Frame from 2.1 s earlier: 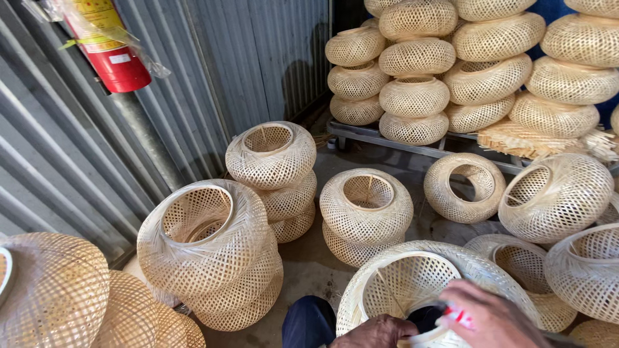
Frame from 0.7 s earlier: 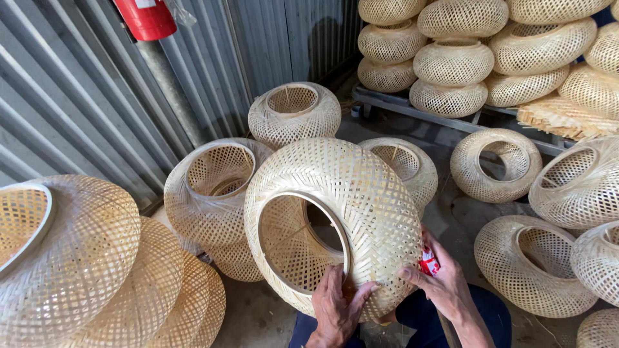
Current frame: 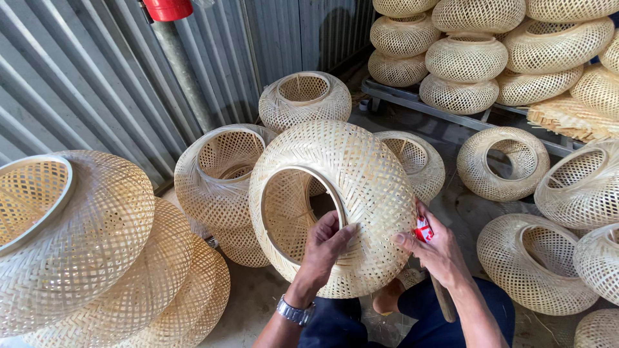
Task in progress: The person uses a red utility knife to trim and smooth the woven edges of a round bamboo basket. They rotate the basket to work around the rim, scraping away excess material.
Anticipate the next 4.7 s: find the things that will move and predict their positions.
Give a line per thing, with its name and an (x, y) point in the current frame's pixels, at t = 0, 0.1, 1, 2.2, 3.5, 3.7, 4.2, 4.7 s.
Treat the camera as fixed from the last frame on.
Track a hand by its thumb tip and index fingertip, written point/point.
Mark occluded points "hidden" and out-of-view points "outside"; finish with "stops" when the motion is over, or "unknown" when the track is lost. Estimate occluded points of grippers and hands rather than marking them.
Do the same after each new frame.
round woven bamboo basket: (333, 208) (330, 207) (329, 229) (336, 242) (337, 230) (338, 232) (334, 248) (330, 249)
small red and white tool with dark tip: (423, 228) (422, 226) (448, 276) (431, 252) (481, 259) (465, 263) (446, 256) (422, 270)
knife with long dark wooden handle: (442, 295) (443, 293) hidden hidden hidden hidden hidden outside
left hand: (351, 228)/(354, 224) (353, 226)/(355, 222) (368, 256)/(364, 232) (373, 275)/(372, 250) (330, 227)/(336, 215) (333, 229)/(337, 221) (365, 255)/(344, 211) (371, 264)/(343, 219)
right hand: (397, 238)/(415, 201) (397, 235)/(413, 198) (420, 288)/(418, 240) (417, 263)/(404, 227) (440, 269)/(451, 218) (433, 274)/(439, 223) (434, 271)/(441, 247) (420, 291)/(408, 225)

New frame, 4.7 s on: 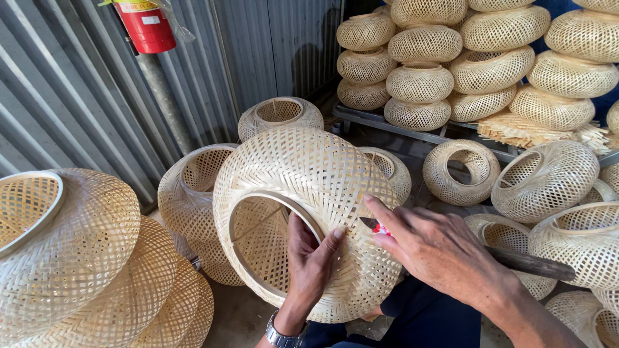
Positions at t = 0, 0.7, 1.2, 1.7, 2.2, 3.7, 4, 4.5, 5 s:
small red and white tool with dark tip: (379, 228) (364, 225) (365, 224) (384, 220) (421, 180) (381, 239) (369, 226) (361, 220) (359, 220)
knife with long dark wooden handle: (522, 262) (514, 256) (528, 264) (506, 259) (552, 265) (501, 256) (485, 234) (463, 202) (457, 199)
left hand: (341, 232)/(318, 200) (342, 233)/(314, 197) (346, 235)/(319, 202) (345, 235)/(316, 199) (333, 237)/(307, 204) (334, 236)/(307, 204) (341, 240)/(312, 203) (331, 239)/(315, 200) (332, 237)/(313, 199)
right hand: (379, 245)/(366, 194) (364, 240)/(353, 185) (371, 240)/(352, 187) (383, 232)/(354, 206) (412, 191)/(414, 144) (368, 253)/(356, 208) (364, 246)/(347, 212) (363, 246)/(344, 211) (358, 246)/(345, 213)

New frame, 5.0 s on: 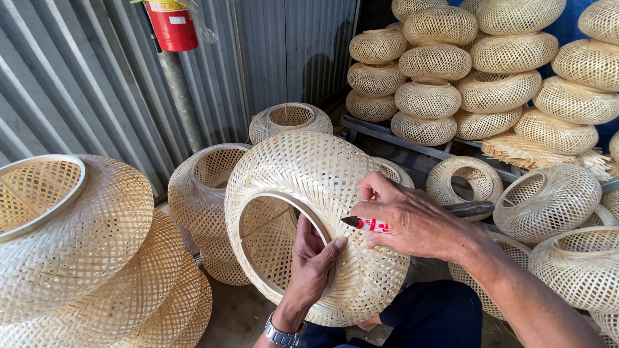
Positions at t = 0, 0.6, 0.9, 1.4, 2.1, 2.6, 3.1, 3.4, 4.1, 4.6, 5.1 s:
round woven bamboo basket: (316, 228) (317, 228) (317, 227) (318, 228) (318, 230) (317, 230) (318, 231) (323, 233) (324, 233) (307, 222) (296, 219)
small red and white tool with dark tip: (370, 224) (381, 208) (377, 207) (376, 219) (372, 220) (367, 221) (371, 222) (380, 219) (377, 225) (424, 208) (385, 254)
knife with long dark wooden handle: (468, 209) (482, 214) (489, 217) (485, 218) (480, 219) (475, 212) (478, 216) (489, 220) (483, 216) (464, 281) (446, 343)
left hand: (343, 239)/(325, 201) (343, 239)/(326, 204) (345, 239)/(327, 204) (339, 241)/(322, 203) (340, 241)/(324, 206) (335, 238)/(323, 207) (341, 239)/(325, 211) (347, 242)/(332, 211) (344, 243)/(332, 214) (335, 234)/(322, 209) (323, 234)/(307, 209)
right hand: (368, 249)/(357, 216) (373, 244)/(358, 194) (377, 241)/(358, 195) (374, 251)/(356, 209) (373, 255)/(350, 205) (373, 253)/(346, 209) (376, 255)/(353, 211) (380, 254)/(358, 208) (380, 256)/(357, 213) (405, 218)/(402, 186) (379, 264)/(379, 229)

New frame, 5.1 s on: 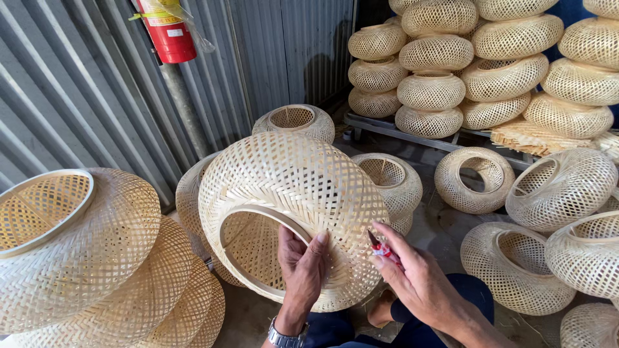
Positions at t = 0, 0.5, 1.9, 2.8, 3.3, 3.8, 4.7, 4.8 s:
round woven bamboo basket: (294, 220) (282, 210) (296, 222) (283, 224) (278, 226) (289, 224) (295, 224) (296, 225)
small red and white tool with dark tip: (383, 251) (360, 245) (413, 233) (358, 234) hidden hidden (366, 229) (363, 229)
knife with long dark wooden handle: (447, 337) hidden (460, 322) (421, 334) hidden hidden (508, 289) (509, 281)
left hand: (321, 234)/(304, 210) (332, 236)/(308, 210) (317, 237)/(299, 209) (341, 240)/(317, 218) (343, 239)/(320, 221) (346, 241)/(328, 219) (332, 232)/(315, 209) (333, 233)/(317, 209)
right hand: (377, 261)/(376, 227) (351, 258)/(365, 203) (407, 234)/(412, 201) (351, 245)/(360, 199) (348, 241)/(349, 203) (365, 249)/(358, 213) (368, 245)/(358, 193) (364, 245)/(350, 192)

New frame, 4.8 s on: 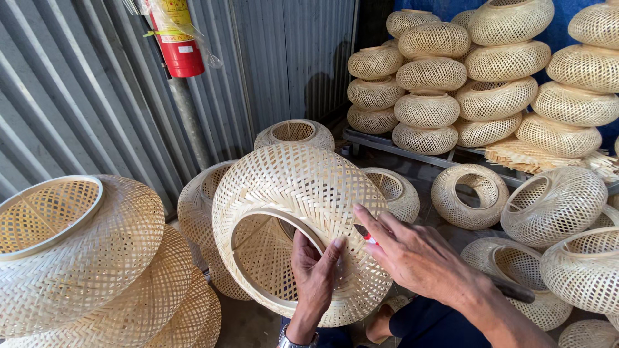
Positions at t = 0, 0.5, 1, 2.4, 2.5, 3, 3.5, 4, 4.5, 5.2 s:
round woven bamboo basket: (303, 233) (320, 236) (321, 237) (324, 225) (324, 225) (304, 211) (317, 233) (313, 234) stops
small red and white tool with dark tip: (368, 237) (382, 241) hidden (412, 248) (412, 250) (392, 256) (391, 253) (394, 248) stops
knife with long dark wooden handle: (509, 289) (527, 250) (527, 255) hidden hidden hidden hidden (446, 330) (445, 327) (445, 324)
left hand: (339, 241)/(323, 217) (344, 246)/(336, 218) (345, 249)/(339, 222) (296, 227)/(295, 203) (296, 227)/(295, 205) (295, 237)/(287, 209) (286, 239)/(284, 218) (300, 239)/(305, 222) (305, 226)/(325, 212) (313, 228)/(333, 217)
right hand: (369, 253)/(356, 201) (383, 258)/(354, 209) (385, 258)/(356, 228) (398, 254)/(395, 230) (395, 257)/(394, 227) (382, 266)/(382, 219) (361, 283)/(387, 212) (364, 278)/(382, 209) (365, 274)/(381, 209) (361, 280)/(377, 207)

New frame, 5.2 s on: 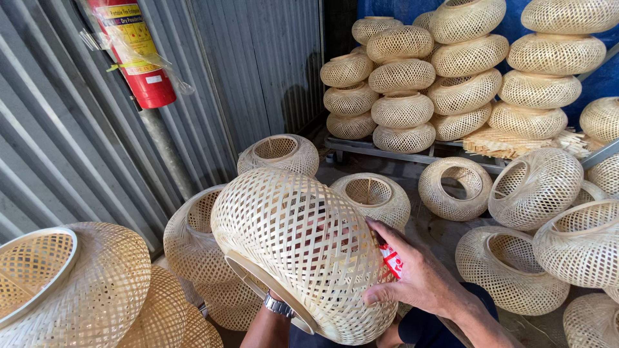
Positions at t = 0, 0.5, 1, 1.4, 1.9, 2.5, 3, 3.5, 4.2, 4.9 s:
round woven bamboo basket: (305, 255) (303, 256) (303, 256) (303, 257) (301, 259) (300, 259) (303, 259) (311, 255) (315, 247) (308, 236)
small red and white tool with dark tip: (390, 259) (390, 259) (391, 262) (391, 261) (388, 265) (389, 266) (391, 267) (400, 256) (412, 281) (372, 264)
knife with long dark wooden handle: (455, 331) (456, 333) (454, 334) (454, 335) (451, 338) (452, 339) (452, 337) (454, 328) (486, 315) (528, 297)
left hand: (306, 247)/(326, 232) (307, 246)/(326, 234) (297, 249)/(315, 240) (310, 250)/(329, 245) (296, 253)/(312, 248) (296, 253)/(312, 250) (289, 257)/(304, 256) (285, 290)/(276, 266) (272, 255)/(281, 252) (278, 248)/(284, 237)
right hand: (364, 298)/(367, 218) (365, 300)/(370, 220) (366, 300)/(372, 221) (366, 299)/(371, 221) (363, 303)/(369, 224) (363, 305)/(367, 224) (365, 302)/(371, 227) (376, 290)/(382, 218) (405, 293)/(390, 236) (372, 281)/(351, 220)

